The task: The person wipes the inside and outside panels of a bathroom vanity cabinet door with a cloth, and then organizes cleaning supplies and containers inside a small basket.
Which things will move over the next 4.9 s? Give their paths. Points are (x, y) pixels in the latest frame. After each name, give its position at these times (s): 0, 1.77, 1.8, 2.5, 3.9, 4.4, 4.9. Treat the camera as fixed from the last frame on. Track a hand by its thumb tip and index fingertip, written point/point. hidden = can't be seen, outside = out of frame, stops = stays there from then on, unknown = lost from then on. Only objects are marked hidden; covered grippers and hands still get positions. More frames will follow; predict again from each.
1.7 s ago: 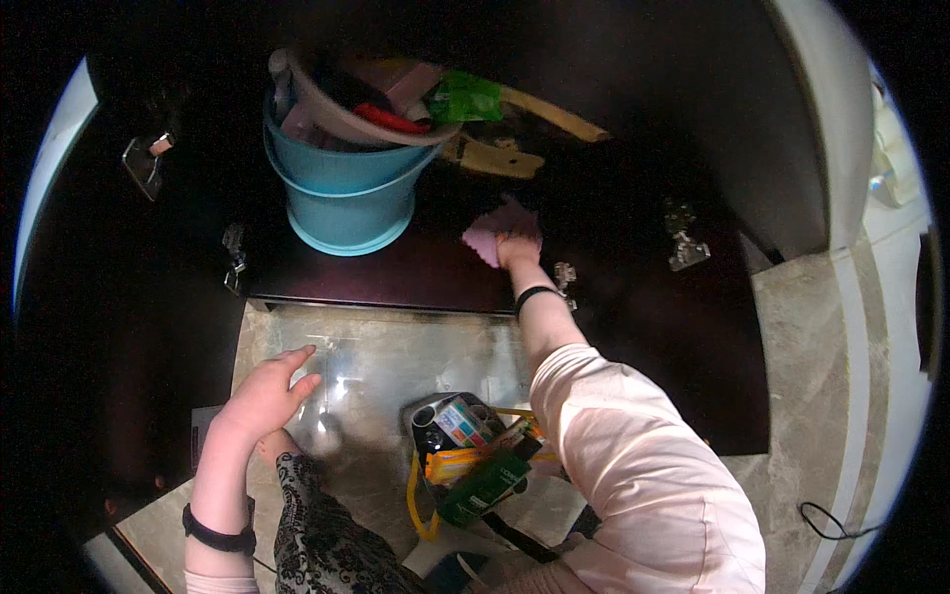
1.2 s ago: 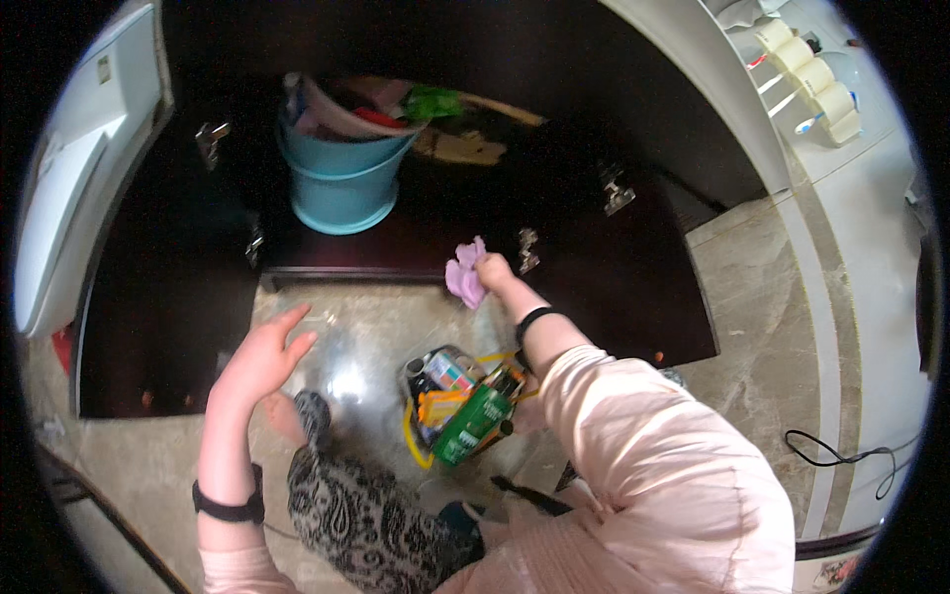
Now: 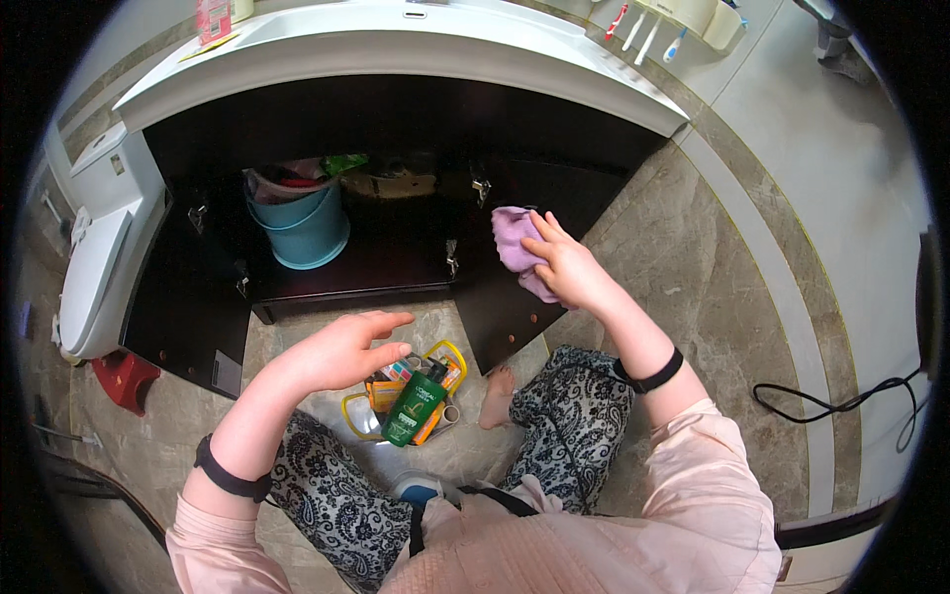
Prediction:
purple cleaning cloth: (518, 245) (464, 220) (462, 234) (484, 223) (476, 188) (478, 189) (466, 196)
dark cabinet door: (512, 297) (516, 282) (514, 286) (517, 279) (507, 272) (501, 274) (494, 275)
left hand: (404, 350)/(409, 314) (497, 183)/(485, 164) (488, 200)/(477, 183) (490, 239)/(480, 213) (478, 187)/(479, 181) (476, 190)/(479, 179) (475, 213)/(479, 197)
right hand: (536, 264)/(522, 239) (533, 193)/(555, 147) (531, 206)/(553, 163) (531, 252)/(540, 212) (529, 257)/(540, 210) unknown

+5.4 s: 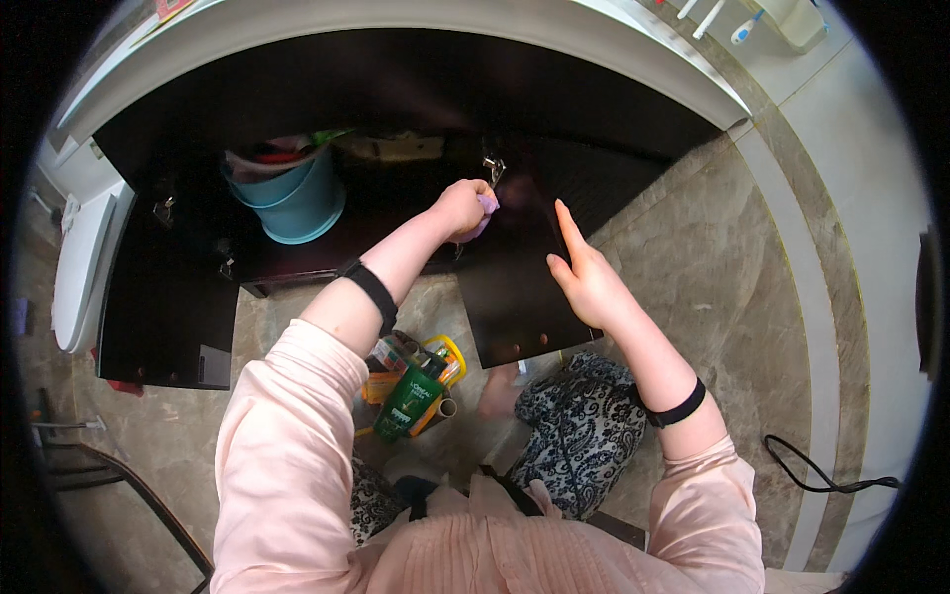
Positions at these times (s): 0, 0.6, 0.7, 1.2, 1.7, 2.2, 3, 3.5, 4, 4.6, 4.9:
purple cleaning cloth: (484, 212) (424, 261) (405, 259) (476, 255) (492, 215) (480, 232) (491, 264) (494, 278) (528, 185) (526, 232) (525, 286)
dark cabinet door: (522, 270) (548, 264) (548, 264) (548, 264) (548, 264) (548, 264) (548, 264) (548, 264) (548, 264) (525, 277) (535, 266)
left hand: (501, 204)/(507, 203) (405, 254)/(404, 210) (341, 263)/(345, 219) (307, 316)/(309, 300) (311, 296)/(313, 269) (293, 291)/(301, 260) (302, 294)/(309, 256) stops
right hand: (564, 263)/(580, 208) (428, 262)/(432, 208) (438, 257)/(431, 221) (475, 269)/(477, 259) (471, 229)/(477, 215) (470, 247)/(477, 242) (483, 284)/(489, 278) (479, 290)/(486, 288) (509, 205)/(511, 190) (525, 254)/(529, 228) (528, 325)/(527, 304)

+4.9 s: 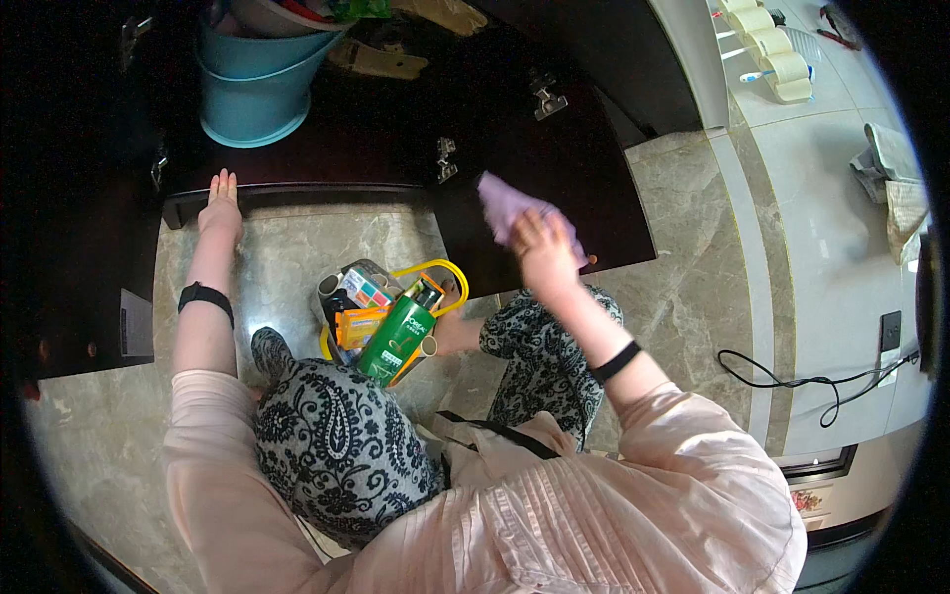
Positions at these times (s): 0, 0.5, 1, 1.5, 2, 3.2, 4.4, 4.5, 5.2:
purple cleaning cloth: (520, 214) (561, 159) (490, 242) (320, 164) (343, 156) (274, 160) (268, 109) (273, 87) (373, 108)
blue bucket filled with a basin and supplies: (263, 77) (263, 77) (263, 77) (263, 77) (263, 77) (263, 77) (263, 77) (256, 41) (291, 83)
left hand: (219, 226)/(230, 171) (219, 232)/(229, 174) (227, 220)/(236, 170) (218, 234)/(223, 185) (224, 230)/(229, 175) (237, 213)/(225, 164) stops
right hand: (524, 253)/(517, 232) (562, 193)/(557, 171) (490, 259)/(484, 253) (310, 165)/(308, 160) (330, 166)/(330, 146) (260, 203)/(235, 173) (291, 28)/(257, 73) (291, 27)/(254, 62) (378, 59)/(368, 64)

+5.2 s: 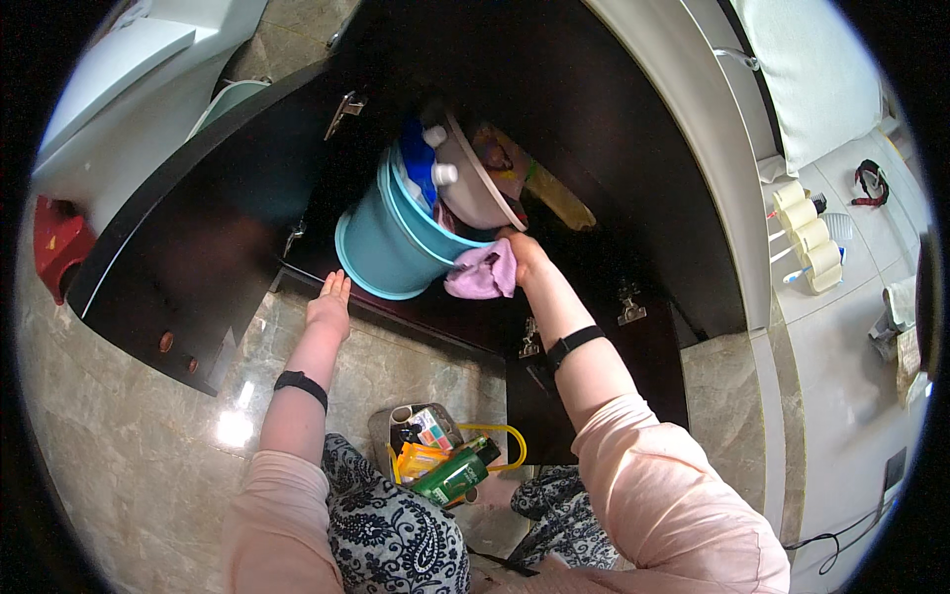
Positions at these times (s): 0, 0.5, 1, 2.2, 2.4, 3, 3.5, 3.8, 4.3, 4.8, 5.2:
purple cleaning cloth: (482, 272) (541, 334) (467, 302) (419, 257) (367, 237) (342, 227) (362, 221) (327, 242) (387, 269) (338, 240) (372, 275)
blue bucket filled with a basin and supplies: (420, 220) (495, 275) (513, 265) stops
left hand: (335, 318)/(347, 278) (335, 318)/(345, 275) (334, 322)/(346, 275) (339, 321)/(352, 276) (328, 325)/(341, 280) (331, 325)/(344, 282) (336, 324)/(350, 283) (332, 328)/(334, 320) (309, 298)/(313, 263) (301, 301)/(307, 260) (301, 306)/(314, 261)
right hand: (498, 229)/(488, 229) (567, 299)/(561, 296) (510, 272)/(484, 280) (416, 266)/(416, 249) (352, 259)/(351, 244) (340, 260)/(328, 243) (349, 246)/(345, 228) (308, 279)/(285, 260) (393, 302)/(379, 283) (346, 274)/(341, 251) (360, 311)/(353, 286)

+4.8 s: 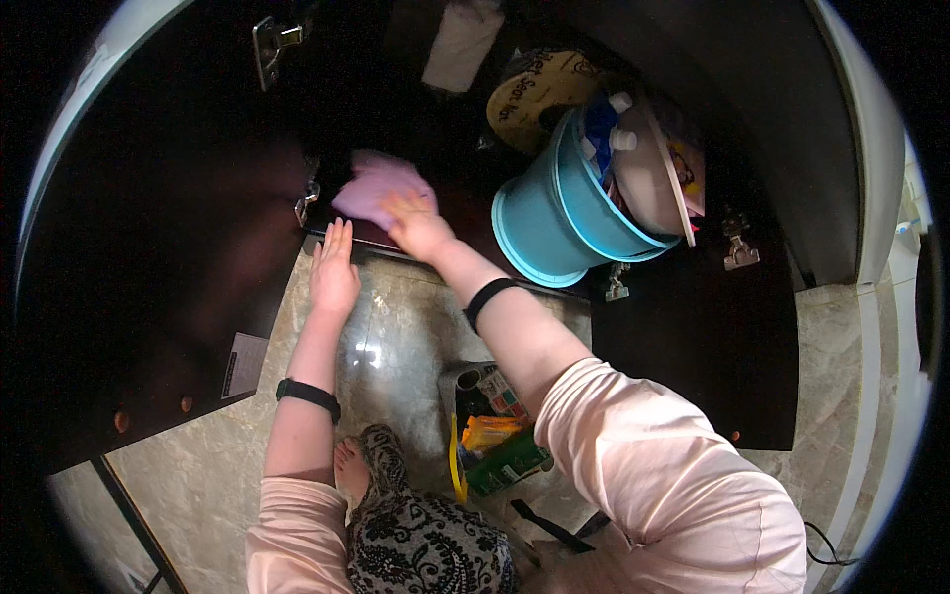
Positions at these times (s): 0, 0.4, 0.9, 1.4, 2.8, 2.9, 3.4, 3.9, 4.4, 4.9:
purple cleaning cloth: (382, 190) (425, 222) (432, 219) (500, 167) (382, 226) (390, 220) (358, 211) (484, 244) (544, 302) (599, 255)
left hand: (349, 264)/(347, 219) (349, 269)/(357, 218) (352, 266)/(362, 217) (338, 272)/(355, 224) (350, 306)/(360, 293) (351, 316)/(357, 303) (364, 330)/(370, 316) (354, 347)/(359, 331) (302, 357)/(309, 328) (396, 390)/(395, 345)
right hand: (397, 226)/(387, 201) (416, 264)/(406, 238) (426, 222)/(436, 195) (442, 190)/(445, 173) (386, 247)/(364, 230) (400, 253)/(381, 233) (347, 245)/(335, 214) (495, 257)/(476, 234) (575, 279)/(560, 280) (651, 237)/(622, 233)

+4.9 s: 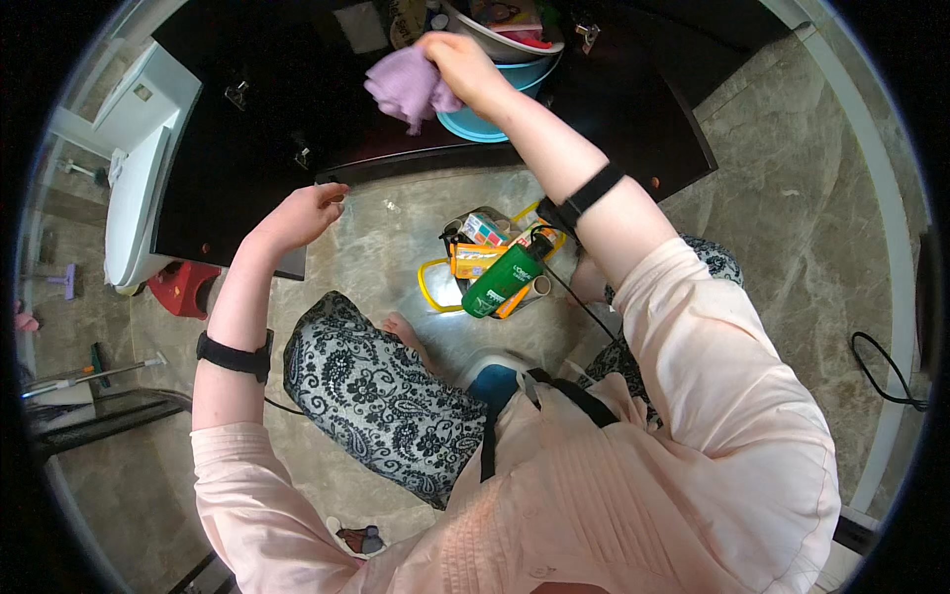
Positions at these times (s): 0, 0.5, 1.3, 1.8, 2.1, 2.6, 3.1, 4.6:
purple cleaning cloth: (408, 86) (504, 181) (554, 268) (535, 313) (537, 323) (537, 281) (518, 281) (538, 281)
green pump bottle: (502, 281) (502, 281) (507, 281) (511, 286) (508, 295) (504, 305) (504, 308) (501, 317)
orange soap pack: (473, 261) (473, 261) (473, 261) (473, 261) (473, 261) (485, 261) (474, 262) (496, 255)
left hand: (336, 206)/(340, 189) (397, 221)/(404, 200) (502, 305)/(508, 272) (521, 298)/(517, 254) (508, 312)/(493, 266) (495, 319)/(488, 293) (499, 325)/(494, 306) (493, 332)/(492, 311)
right hand: (435, 59)/(421, 68) (458, 127)/(459, 135) (528, 245)/(535, 224) (509, 293)/(506, 267) (513, 303)/(501, 275) (513, 267)/(509, 242) (484, 274)/(494, 213) (518, 289)/(512, 285)

